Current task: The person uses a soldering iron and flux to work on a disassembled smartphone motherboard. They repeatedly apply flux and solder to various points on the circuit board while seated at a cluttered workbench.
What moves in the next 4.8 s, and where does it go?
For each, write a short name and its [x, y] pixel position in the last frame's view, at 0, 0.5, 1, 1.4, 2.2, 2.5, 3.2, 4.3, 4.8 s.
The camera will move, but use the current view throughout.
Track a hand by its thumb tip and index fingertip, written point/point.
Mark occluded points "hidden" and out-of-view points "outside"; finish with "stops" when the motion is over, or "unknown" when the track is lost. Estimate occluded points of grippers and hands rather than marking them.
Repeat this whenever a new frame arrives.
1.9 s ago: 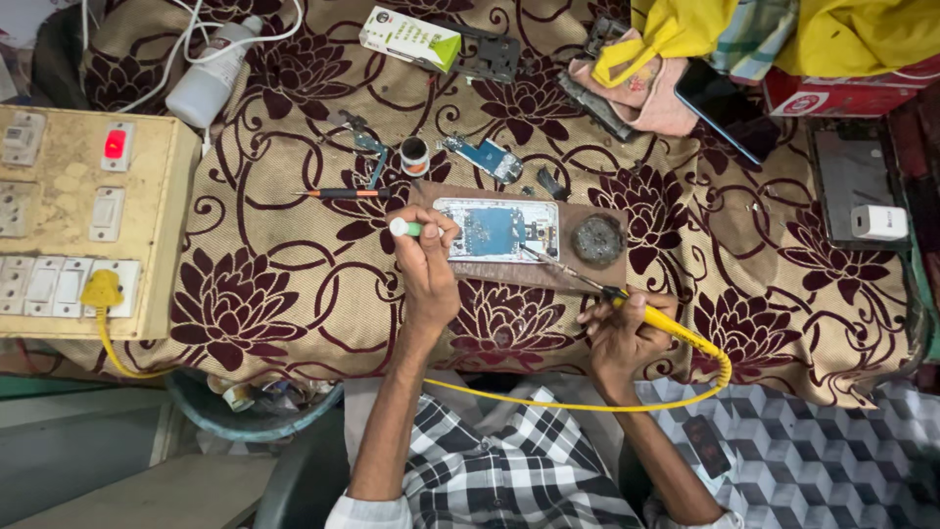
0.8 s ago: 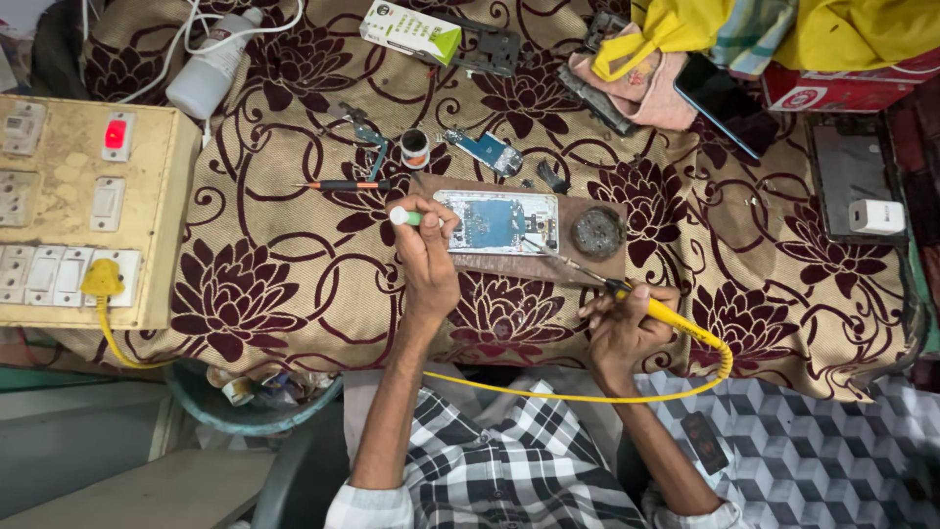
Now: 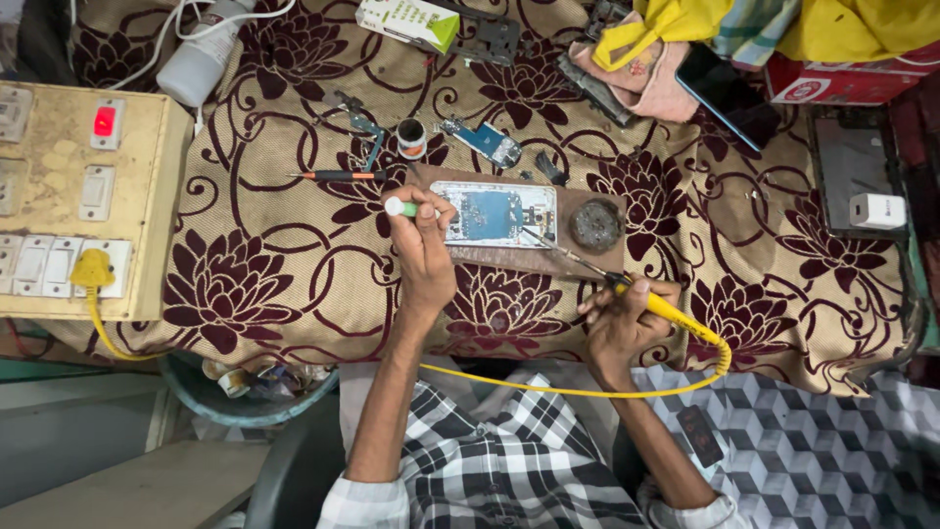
right hand: [646, 287]/[640, 286] [639, 281]/[631, 280] [640, 281]/[634, 283] [639, 279]/[634, 279] [639, 281]/[634, 282] [637, 277]/[633, 275] [650, 286]/[633, 278] [615, 285]/[615, 284] [613, 286]/[617, 287]

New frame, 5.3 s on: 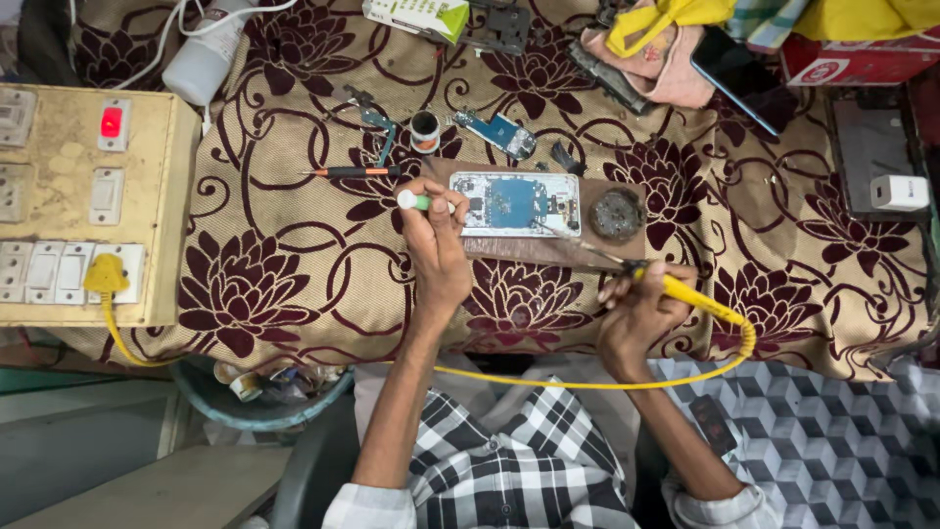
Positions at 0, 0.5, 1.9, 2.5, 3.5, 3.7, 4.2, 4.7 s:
yellow soldering iron: [646, 273] [686, 254] [637, 261] [633, 225] [603, 261] [603, 260] [589, 254] [603, 255]
green screwdriver with white cap: [423, 203] [428, 203] [427, 201] [432, 195] [433, 192] [435, 189] [442, 184] [438, 178]
opened white smartphone with blue motherboard: [514, 204] [514, 204] [505, 202] [506, 197] [509, 189] [510, 190] [513, 185] [513, 177]
left hand: [432, 203]/[444, 195] [439, 200]/[448, 192] [433, 197]/[447, 168] [438, 194]/[452, 189] [442, 185]/[452, 191] [444, 185]/[455, 193] [449, 182]/[461, 187] [444, 176]/[457, 183]
right hand: [662, 267]/[657, 271] [696, 246]/[690, 247] [634, 249]/[638, 255] [626, 204]/[628, 224] [600, 252]/[606, 252] [602, 251]/[607, 252] [581, 240]/[590, 246] [598, 250]/[609, 249]

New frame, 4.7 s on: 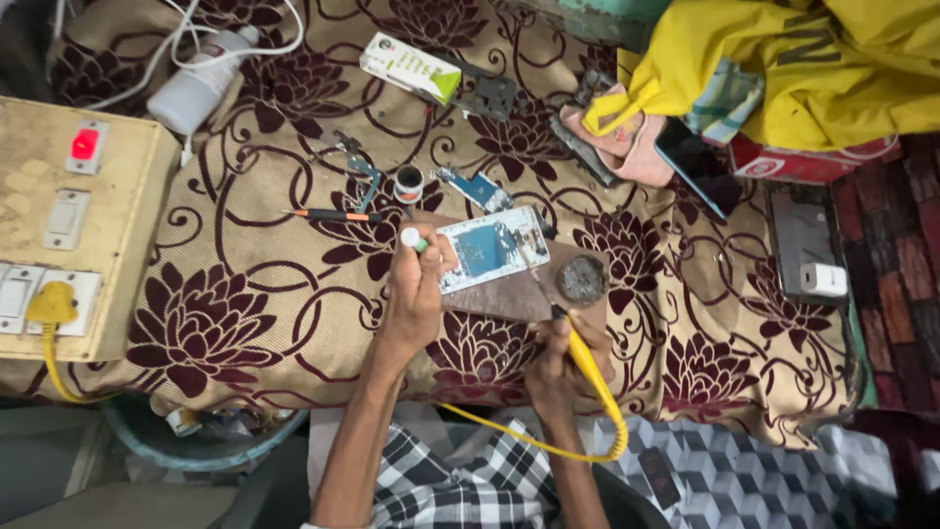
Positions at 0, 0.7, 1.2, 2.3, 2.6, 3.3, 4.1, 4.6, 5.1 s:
yellow soldering iron: [567, 328] [657, 369] [649, 385] [613, 367] [611, 351] [609, 346] [600, 350] stops
green screwdriver with white cap: [421, 245] [486, 185] [500, 223] [456, 291] [445, 284] [442, 280] stops
opened white smartphone with blue motherboard: [489, 248] [484, 260] [482, 287] stops
left hand: [428, 246]/[438, 251] [499, 193]/[491, 176] [504, 231]/[515, 241] [471, 297]/[472, 290] [451, 285]/[464, 285] stops
right hand: [563, 323]/[573, 323] [680, 359]/[654, 365] [683, 378]/[642, 379] [629, 375]/[616, 359] [629, 357]/[613, 338] [635, 334]/[617, 344] [623, 338]/[607, 347] [620, 346]/[611, 348] [623, 346]/[612, 350]

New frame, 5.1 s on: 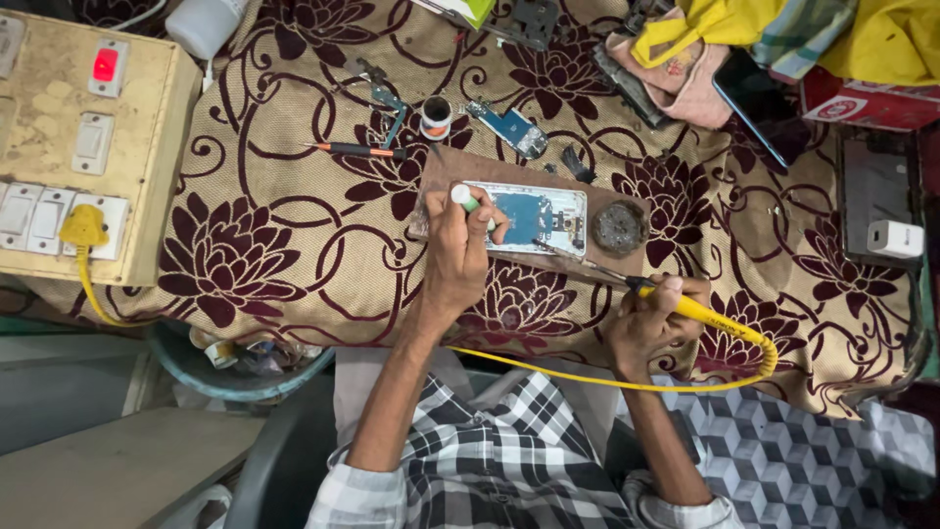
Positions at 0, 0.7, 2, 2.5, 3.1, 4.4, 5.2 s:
yellow soldering iron: [652, 291] [649, 290] [756, 311] [758, 318] [731, 351] [748, 386] [773, 386]
green screwdriver with white cap: [472, 204] [477, 205] [567, 219] [612, 233] [620, 286] [594, 363] [609, 356]
round tin of metal wool: [620, 226] [620, 226] [620, 226] [620, 226] [644, 237] [621, 271] [640, 267]
left hand: [485, 207]/[498, 209] [494, 211]/[499, 209] [587, 225]/[570, 185] [646, 258]/[590, 205] [616, 276]/[632, 210] [601, 307]/[600, 275] [617, 302]/[613, 269]
right hand: [674, 284]/[660, 289] [678, 283]/[656, 285] [773, 308]/[775, 308] [770, 319]/[776, 310] [741, 363]/[754, 346] [772, 385]/[773, 384] [815, 384]/[789, 379]

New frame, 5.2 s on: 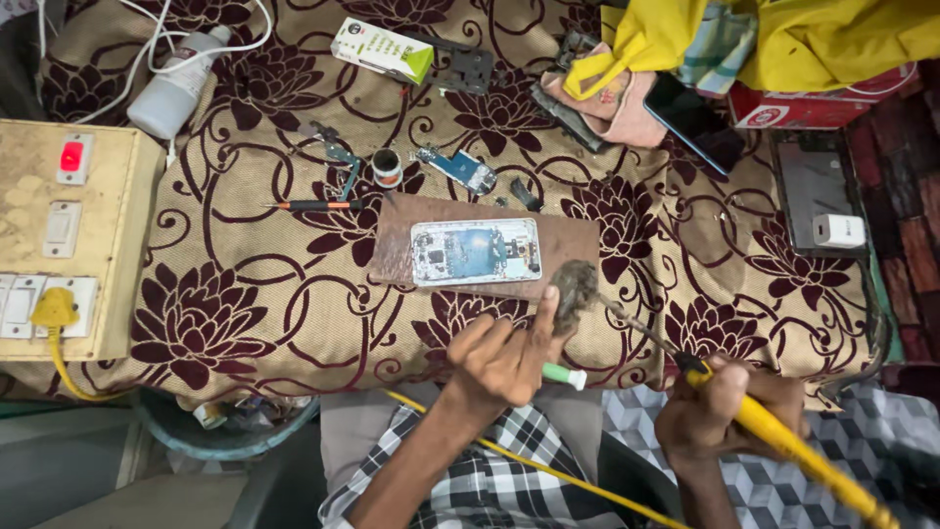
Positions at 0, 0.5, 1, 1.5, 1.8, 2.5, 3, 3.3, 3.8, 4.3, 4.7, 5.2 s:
yellow soldering iron: [711, 382] [697, 370] [736, 341] [620, 323] [606, 317] [614, 321] [604, 312] [608, 322] [602, 314] [599, 314] [600, 313] [600, 305]
green screwdriver with white cap: [557, 373] [559, 356] [571, 293] [385, 255] [396, 253] [394, 222] [444, 310] hidden hidden hidden hidden hidden
round tin of metal wool: [574, 287] [581, 283] [577, 263] [571, 258] stops
left hand: [560, 321]/[548, 291] [577, 319]/[551, 274] [587, 298]/[552, 243] [390, 245]/[409, 244] [400, 250]/[414, 251] [403, 225]/[415, 233] [445, 298]/[470, 308] [538, 340]/[552, 338] [587, 326]/[587, 312] [619, 314]/[605, 292] [638, 323]/[615, 299] [648, 326]/[619, 302]
right hand: [741, 376]/[727, 374] [726, 359]/[716, 365] [773, 348]/[744, 337] [632, 333]/[627, 313] [619, 319]/[609, 311] [634, 317]/[622, 318] [614, 303]/[608, 312] [617, 311]/[614, 315] [612, 304]/[612, 312] [609, 302]/[605, 309] [612, 298]/[607, 309] [611, 292]/[611, 305]

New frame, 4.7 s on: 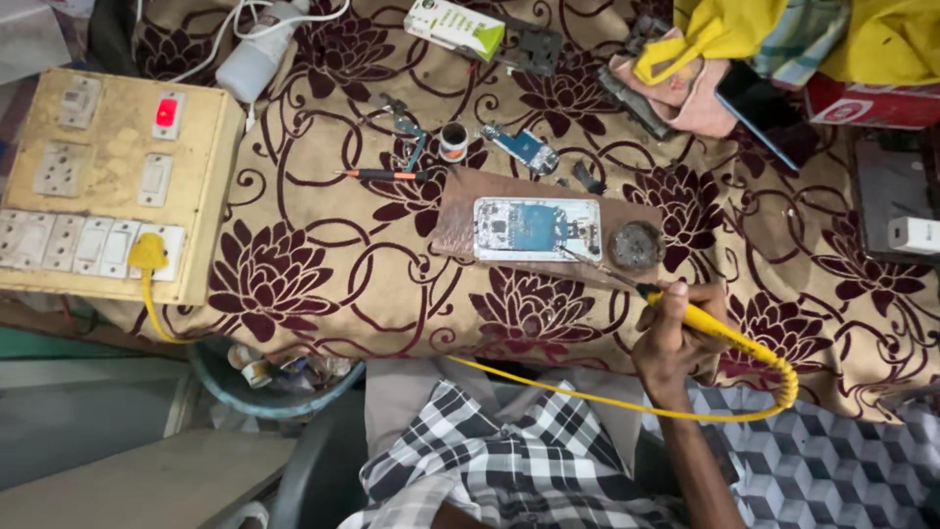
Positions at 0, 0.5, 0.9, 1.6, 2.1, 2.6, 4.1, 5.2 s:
yellow soldering iron: [665, 300] [666, 292] [667, 300] [669, 303] [657, 304] [685, 313] [671, 304] [679, 298]
green screwdriver with white cap: hidden hidden [667, 460] [437, 212] [445, 176] [435, 179] [451, 205] [458, 205]
left hand: [704, 315]/[681, 288] [710, 321]/[680, 294] [672, 305]/[681, 310] [450, 204]/[448, 187] [453, 180]/[462, 171] [445, 170]/[446, 153] [465, 205]/[447, 171] [471, 203]/[454, 165]
right hand: [682, 285]/[673, 297] [680, 280]/[677, 294] [683, 283]/[677, 300] [685, 289]/[676, 300] [674, 291]/[664, 305] [707, 301]/[690, 301] [688, 295]/[677, 298] [701, 288]/[682, 288]

